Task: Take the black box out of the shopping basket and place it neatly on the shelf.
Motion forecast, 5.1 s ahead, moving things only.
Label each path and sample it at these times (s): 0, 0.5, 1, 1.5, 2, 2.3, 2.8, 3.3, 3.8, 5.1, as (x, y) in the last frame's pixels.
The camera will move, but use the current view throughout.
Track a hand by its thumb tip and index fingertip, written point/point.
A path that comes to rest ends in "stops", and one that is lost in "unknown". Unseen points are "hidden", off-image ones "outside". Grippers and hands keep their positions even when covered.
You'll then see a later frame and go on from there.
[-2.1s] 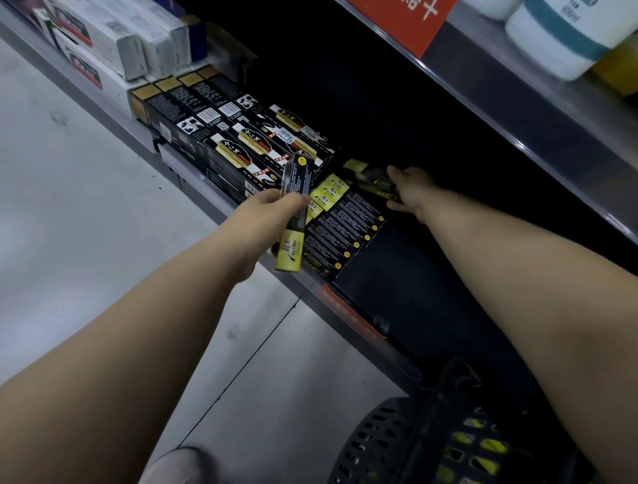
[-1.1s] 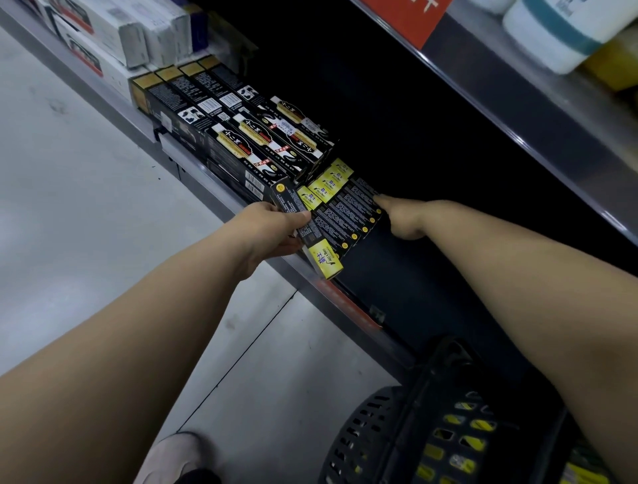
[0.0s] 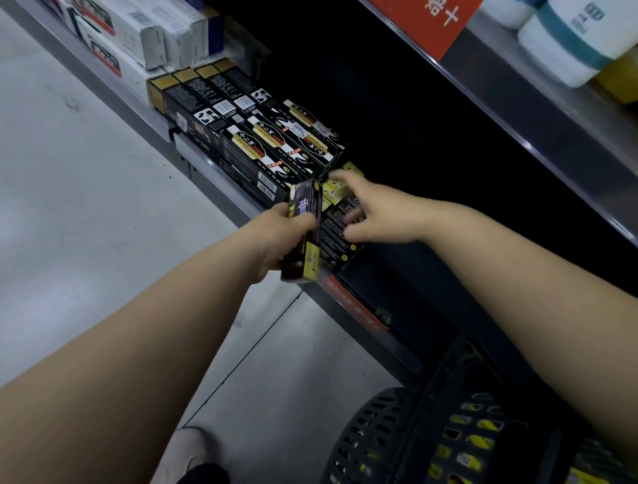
black and yellow box: (303, 232) (336, 216) (318, 217) (317, 217) (331, 228) (343, 238) (343, 238) (343, 238) (343, 238) hidden
left hand: (318, 221)/(316, 219) (275, 216)/(286, 224) (301, 237)/(303, 227) (302, 235)/(301, 227) (372, 249)/(379, 245) outside outside outside outside outside
right hand: (340, 236)/(320, 181) (335, 233)/(358, 222) (320, 238)/(332, 216) (326, 249)/(336, 221) (403, 255)/(407, 232) outside outside outside outside outside

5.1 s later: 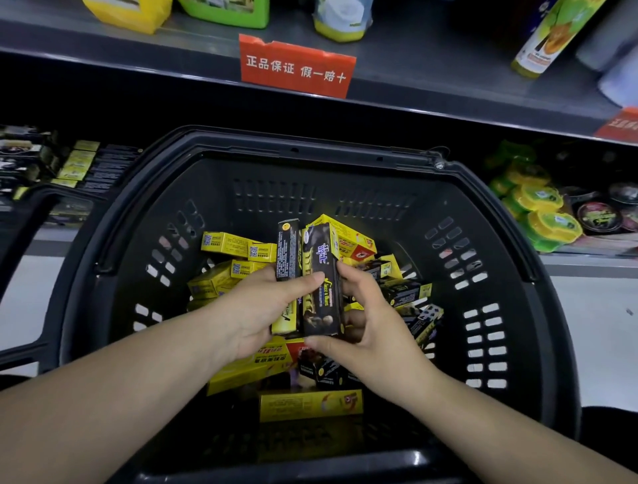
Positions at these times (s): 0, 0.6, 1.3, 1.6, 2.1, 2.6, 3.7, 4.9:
black and yellow box: (287, 276) (299, 295) (289, 293) (286, 290) (281, 287) (297, 305) (318, 288) (249, 248)
black and yellow box: (321, 279) (346, 325) (309, 306) (308, 298) (305, 293) (322, 313) (340, 294) (279, 256)
black and yellow box: hidden hidden (389, 308) (386, 300) (397, 273) (348, 316) (363, 297) (313, 255)
black and yellow box: hidden hidden hidden hidden hidden hidden (422, 310) (355, 276)
left hand: (327, 279)/(320, 273) (335, 270)/(333, 295) (327, 315)/(314, 296) (330, 293)/(315, 283) (333, 289)/(304, 282) (350, 328)/(330, 292) (366, 304)/(336, 282) (308, 271)/(297, 235)
right hand: (303, 344)/(328, 259) (374, 321)/(355, 296) (411, 309)/(378, 282) (389, 321)/(372, 275) (382, 297)/(387, 266) (344, 268)/(344, 272) (422, 329)/(403, 302) (340, 199)/(324, 212)

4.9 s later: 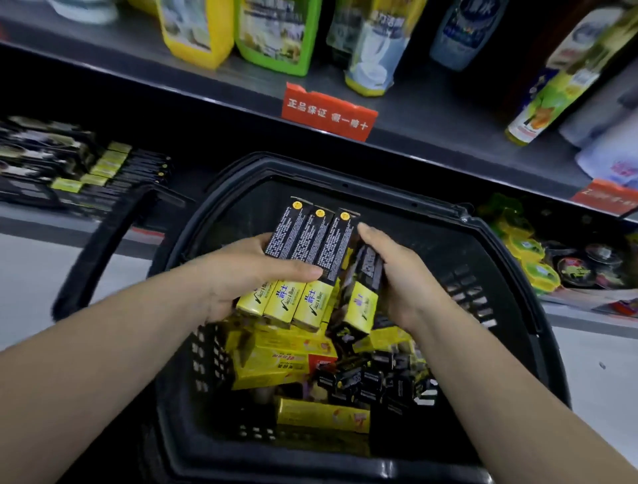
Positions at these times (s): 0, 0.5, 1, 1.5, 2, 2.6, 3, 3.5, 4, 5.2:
black and yellow box: (273, 256) outside outside outside outside outside outside outside (3, 182) (130, 148)
black and yellow box: (298, 266) outside outside outside outside outside outside (62, 149) (115, 159) (117, 160)
black and yellow box: (327, 269) (26, 162) outside outside (25, 164) (110, 166) stops
black and yellow box: (360, 291) (149, 159) (110, 148) (111, 182) (107, 182) stops
left hand: (325, 281)/(312, 252) (10, 158)/(12, 164) outside outside (9, 162)/(13, 173) outside (7, 159)/outside outside outside (22, 165)/(19, 161)
right hand: (353, 226)/(338, 234) (156, 125)/(174, 156) (108, 138)/(132, 153) (108, 198)/(122, 176) outside (117, 157)/(132, 163) (127, 187)/(131, 170) (55, 115)/(56, 118) (128, 162)/(140, 162) (149, 152)/(149, 145)

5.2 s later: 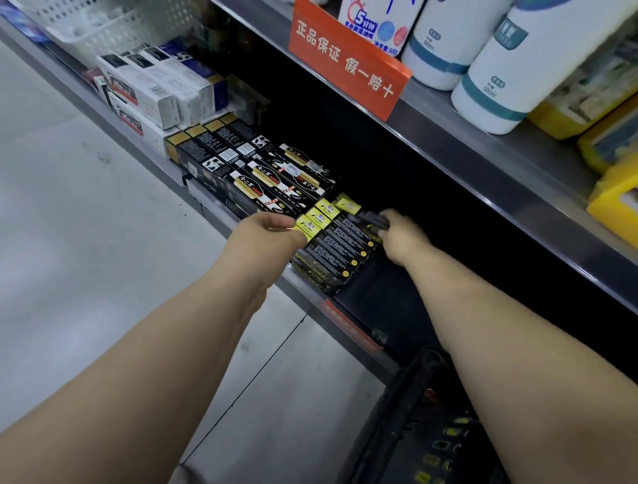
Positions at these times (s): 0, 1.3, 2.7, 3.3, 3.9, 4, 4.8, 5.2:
left hand: (300, 232)/(298, 223) outside outside outside outside outside outside outside
right hand: (381, 229)/(381, 217) (617, 439)/(620, 443) outside outside outside outside outside outside

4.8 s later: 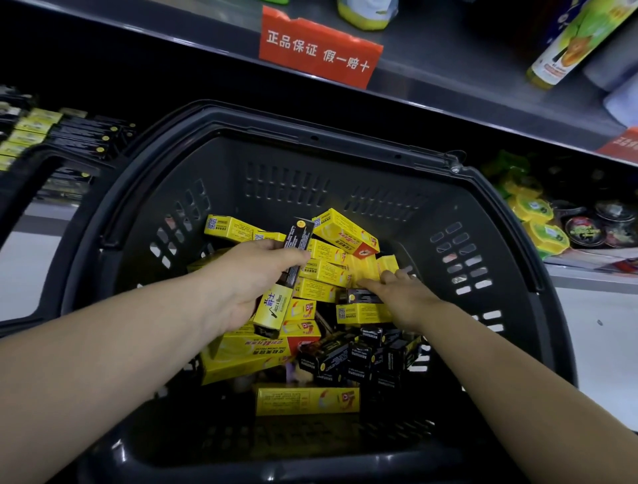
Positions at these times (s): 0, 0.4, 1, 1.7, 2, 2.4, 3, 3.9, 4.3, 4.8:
black and yellow box: (284, 276) (291, 276) (298, 282) (296, 283) (296, 285) (294, 288) (309, 291) (307, 287) (232, 243) outside
black and yellow box: (363, 295) (379, 278) (323, 284) (319, 286) (320, 290) (319, 295) (337, 294) (333, 292) (268, 243) outside
black and yellow box: hidden hidden hidden hidden hidden (362, 320) (364, 300) (360, 295) (303, 242) outside
black and yellow box: hidden hidden hidden hidden hidden hidden hidden (400, 325) (368, 266) (136, 152)
small yellow box: (363, 313) (363, 313) (363, 313) (363, 312) (368, 302) (384, 301) (384, 301) (384, 301) hidden hidden
left hand: (315, 255)/(314, 258) (316, 255)/(309, 249) (337, 286)/(324, 270) (334, 285)/(322, 266) (334, 289)/(324, 270) (333, 295)/(324, 273) (355, 295)/(342, 277) (368, 314)/(344, 275) (297, 262)/(295, 232) outside
right hand: (398, 309)/(358, 275) (390, 292)/(395, 283) (376, 296)/(353, 282) (403, 347)/(377, 316) (391, 336)/(363, 306) (372, 335)/(353, 300) (375, 246)/(357, 239) (398, 348)/(391, 319) (358, 215)/(345, 220) (100, 79)/(107, 87)

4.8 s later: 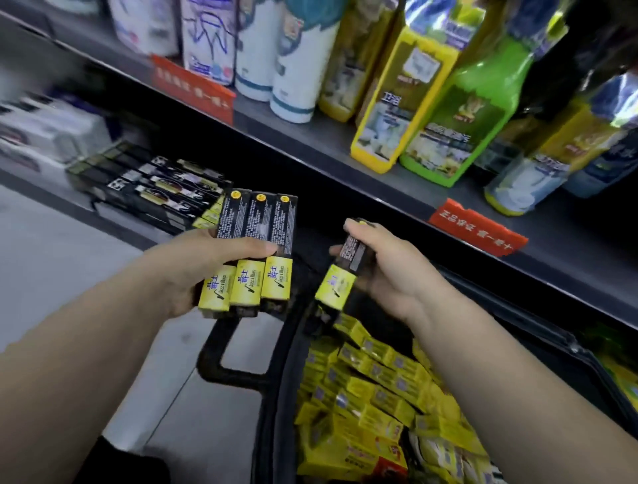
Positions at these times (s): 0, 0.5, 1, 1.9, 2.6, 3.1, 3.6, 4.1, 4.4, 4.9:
black and yellow box: (224, 251) (144, 219) (168, 221) (191, 221) (189, 219) (193, 221) (156, 206) stops
black and yellow box: (253, 252) (169, 216) (188, 217) (208, 215) (207, 213) (210, 215) (238, 199) (217, 214) (223, 215) (224, 221)
black and yellow box: (280, 250) (184, 208) (197, 206) (232, 204) (256, 191) (244, 186) (227, 178) stops
black and yellow box: (342, 271) (276, 205) (264, 196) hidden hidden hidden hidden hidden hidden hidden
left hand: (276, 259)/(267, 254) (188, 211)/(164, 203) (201, 209)/(175, 205) (220, 210)/(205, 209) (217, 204)/(197, 205) (222, 211)/(210, 211) (170, 178)/(161, 192) (160, 181)/(155, 195) (163, 182)/(157, 193) (168, 184)/(158, 193)
right hand: (342, 224)/(341, 229) (291, 194)/(293, 199) (277, 185)/(275, 188) (222, 188)/(219, 189) (273, 191)/(268, 193) (226, 195)/(211, 181) (241, 201)/(258, 200) (226, 219)/(236, 211) (237, 230)/(247, 217) (236, 235)/(242, 218)

